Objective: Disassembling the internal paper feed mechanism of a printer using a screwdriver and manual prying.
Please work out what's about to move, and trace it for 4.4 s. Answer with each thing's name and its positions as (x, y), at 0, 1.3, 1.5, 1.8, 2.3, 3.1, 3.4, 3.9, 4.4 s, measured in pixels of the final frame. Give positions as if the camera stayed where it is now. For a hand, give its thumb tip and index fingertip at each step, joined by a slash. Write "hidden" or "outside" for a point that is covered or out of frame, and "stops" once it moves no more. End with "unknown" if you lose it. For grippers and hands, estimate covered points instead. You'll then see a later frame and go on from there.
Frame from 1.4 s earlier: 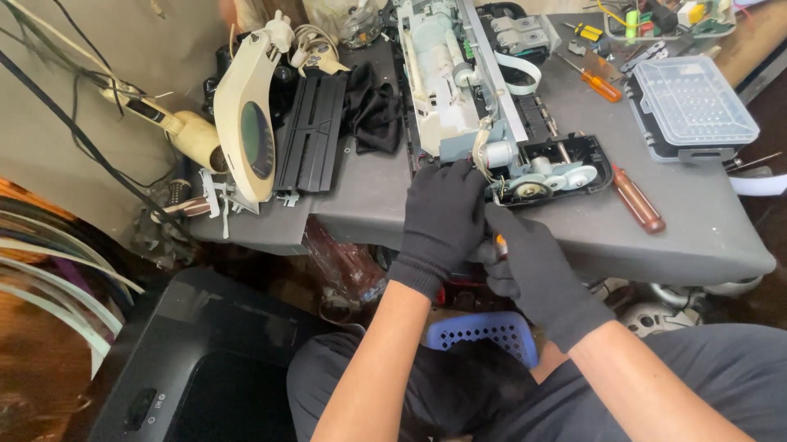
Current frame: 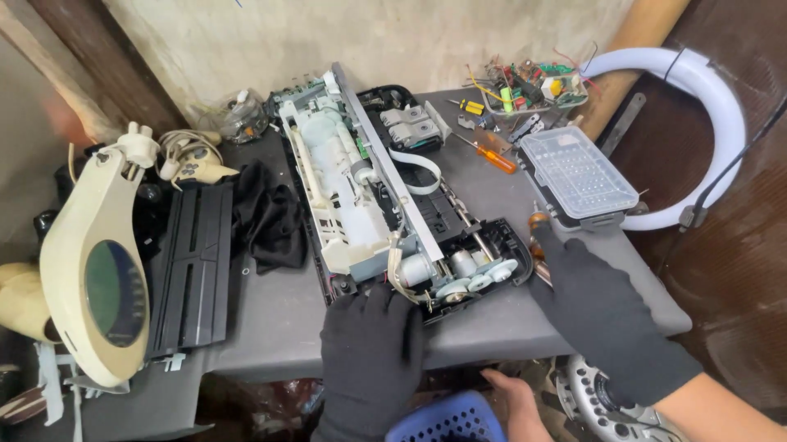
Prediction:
long screwdriver with red-brown handle: (540, 269) (452, 386) (454, 380) stops
left hand: (422, 314)/(411, 311) (401, 324)/(392, 315) (402, 323)/(392, 316) (401, 325)/(395, 313) (401, 329)/(395, 315) (401, 324)/(397, 303) stops
right hand: (532, 279)/(536, 221) (436, 378)/(446, 420) (443, 376)/(437, 397) (439, 375)/(455, 408) (447, 372)/(446, 398) (455, 366)/(452, 398) (459, 366)/(422, 374) (458, 363)/(480, 421) (457, 365)/(478, 422)

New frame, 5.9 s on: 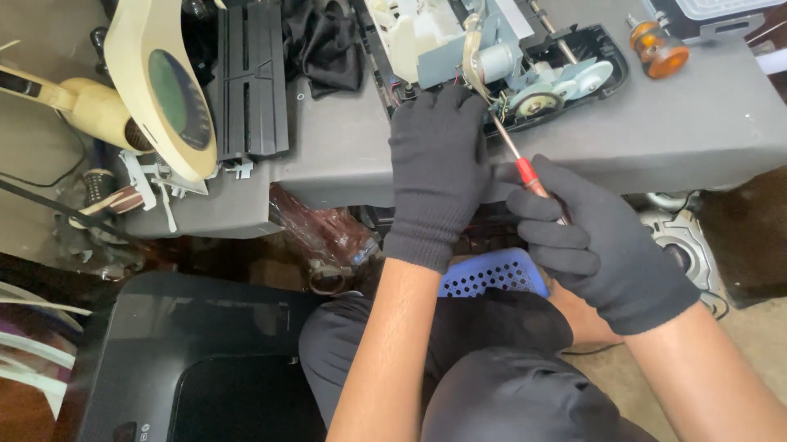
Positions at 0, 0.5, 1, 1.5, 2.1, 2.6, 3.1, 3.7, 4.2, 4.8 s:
long screwdriver with red-brown handle: (532, 182) (516, 175) (514, 175) (518, 181) (574, 181) (574, 187) (550, 202) (562, 199) (550, 183) (547, 181)
left hand: (472, 136)/(478, 119) (470, 145)/(472, 124) (471, 134)/(474, 123) (471, 134)/(474, 123) (485, 113)/(478, 118) (482, 116)/(486, 110) (488, 107)/(489, 101) (486, 110)/(481, 111) (489, 110)/(485, 104) (484, 106)/(485, 101)
right hand: (532, 166)/(511, 179) (503, 174)/(498, 196) (503, 166)/(522, 213) (512, 188)/(516, 201) (552, 183)/(540, 223) (562, 188)/(546, 208) (538, 205)/(516, 214) (554, 202)/(529, 210) (541, 183)/(535, 215) (540, 176)/(566, 215)

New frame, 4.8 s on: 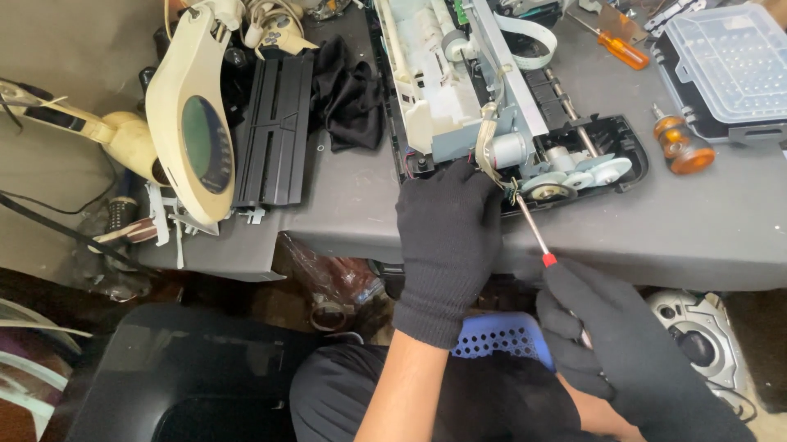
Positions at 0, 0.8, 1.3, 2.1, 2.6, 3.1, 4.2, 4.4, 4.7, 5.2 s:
long screwdriver with red-brown handle: (555, 273) (710, 177) (689, 146) (708, 204) stops
white and black precision screwdriver: hidden hidden hidden hidden hidden hidden (722, 108) (692, 159) (701, 192) (695, 218)
left hand: (495, 193)/(496, 188) (498, 195)/(496, 204) (468, 270)/(451, 233) (463, 240)/(439, 218) (430, 210)/(431, 216) (435, 218)/(424, 221) (459, 256)/(460, 243) (579, 231)/(570, 183) (685, 170)/(735, 154) (689, 239)/(670, 205)
right hand: (547, 268)/(570, 316) (684, 210)/(690, 180) (684, 161)/(690, 125) (689, 177)/(688, 154) (644, 148)/(647, 175) (566, 80)/(589, 96) (755, 118)/(717, 153) (706, 258)/(723, 160) (647, 277)/(725, 244) (677, 231)/(676, 203)

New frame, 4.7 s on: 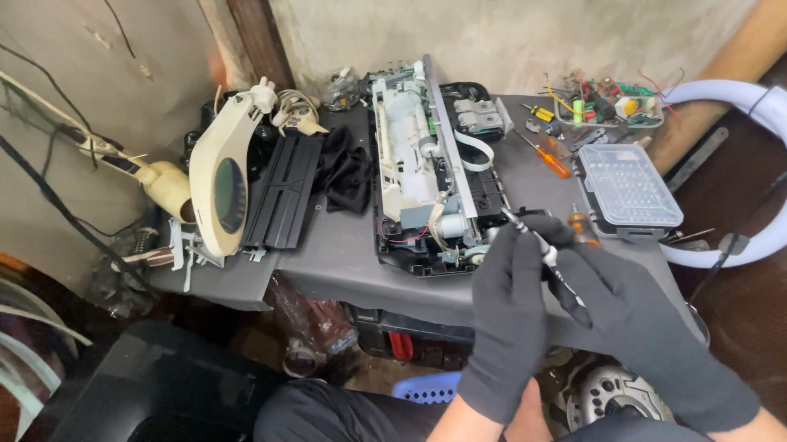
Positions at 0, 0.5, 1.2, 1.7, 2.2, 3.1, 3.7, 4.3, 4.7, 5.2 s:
white and black precision screwdriver: (547, 254) (541, 269) (565, 236) hidden hidden hidden hidden hidden hidden (575, 218)
screwdriver bit case with clear lid: (627, 189) (627, 189) (627, 189) (610, 188) (605, 194) (607, 194) (611, 197) (612, 187) (606, 194) (606, 194)
left hand: (527, 238)/(557, 232) (528, 278)/(529, 260) (602, 218)/(591, 224) (621, 157)/(575, 163) (613, 182)/(571, 184) (607, 167)/(572, 176) (617, 202)/(624, 179) (595, 219)/(622, 166) (575, 258)/(578, 203) (578, 230)/(585, 203)
right hand: (525, 310)/(570, 291) (536, 278)/(535, 260) (703, 199)/(687, 188) (662, 213)/(668, 209) (674, 201)/(651, 217) (668, 201)/(650, 214) (709, 202)/(686, 224) (591, 224)/(604, 217) (627, 199)/(639, 211) (605, 198)/(614, 212)

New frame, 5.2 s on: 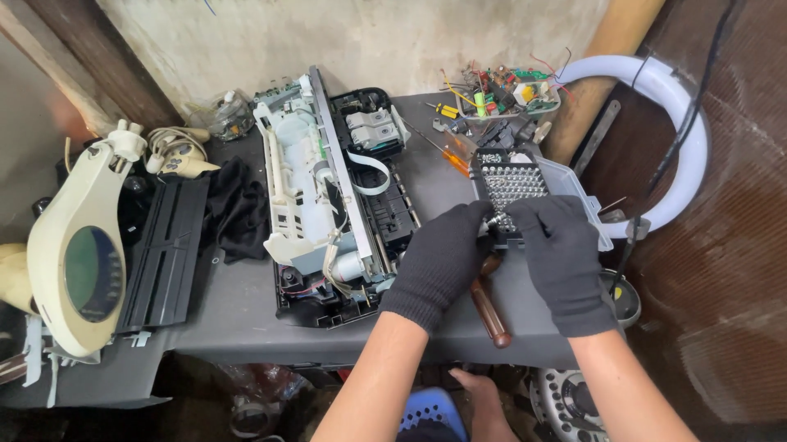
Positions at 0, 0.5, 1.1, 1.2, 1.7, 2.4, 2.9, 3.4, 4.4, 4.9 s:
white and black precision screwdriver: (484, 228) (478, 228) (475, 182) (476, 157) hidden hidden (486, 149) (490, 177) (499, 240) (500, 243)
left hand: (489, 241)/(492, 210) (482, 234)/(485, 211) (486, 187)/(496, 187) (485, 155)/(487, 175) (465, 150)/(469, 155) (454, 154)/(454, 158) (473, 159)/(480, 164) (494, 249)/(502, 245) (500, 247)/(494, 249) (500, 254)/(502, 243)
right hand: (508, 203)/(520, 215) (504, 216)/(514, 220) (511, 222)/(513, 218) (511, 224)/(514, 220) (499, 230)/(501, 227) (506, 225)/(509, 223) (586, 203)/(566, 206) (555, 233)/(545, 224) (571, 244)/(560, 240) (562, 236)/(567, 241)

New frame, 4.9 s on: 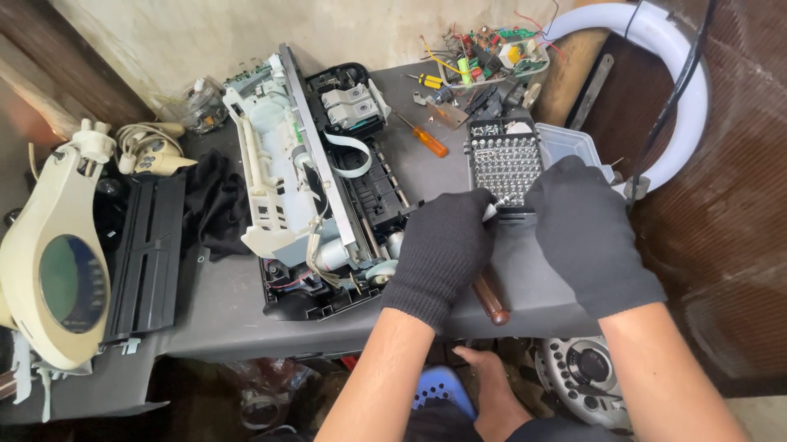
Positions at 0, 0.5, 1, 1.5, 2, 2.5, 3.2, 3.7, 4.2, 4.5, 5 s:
white and black precision screwdriver: (489, 212) (490, 214) (492, 215) (509, 253) (446, 314) (397, 357) (391, 362) (391, 354) (402, 370) (400, 364) (404, 355)
small metal screwdriver bit: hidden hidden hidden (550, 217) (485, 280) (421, 328) (412, 336) (407, 335) (408, 346) (408, 352) (412, 340)
left hand: (490, 223)/(492, 212) (485, 225)/(485, 212) (489, 220)/(481, 225) (542, 261)/(528, 231) (472, 317)/(460, 293) (423, 375)/(397, 336) (402, 373)/(398, 352) (399, 367)/(392, 360) (404, 386)/(399, 381) (403, 380)/(408, 365) (407, 372)/(409, 376)
right hand: (555, 200)/(560, 205) (557, 187)/(561, 182) (574, 187)/(561, 195) (561, 192)/(537, 208) (496, 260)/(486, 272) (422, 316)/(434, 305) (433, 322)/(428, 315) (420, 319)/(426, 322) (416, 346)/(407, 340) (407, 336)/(405, 339) (417, 321)/(407, 334)

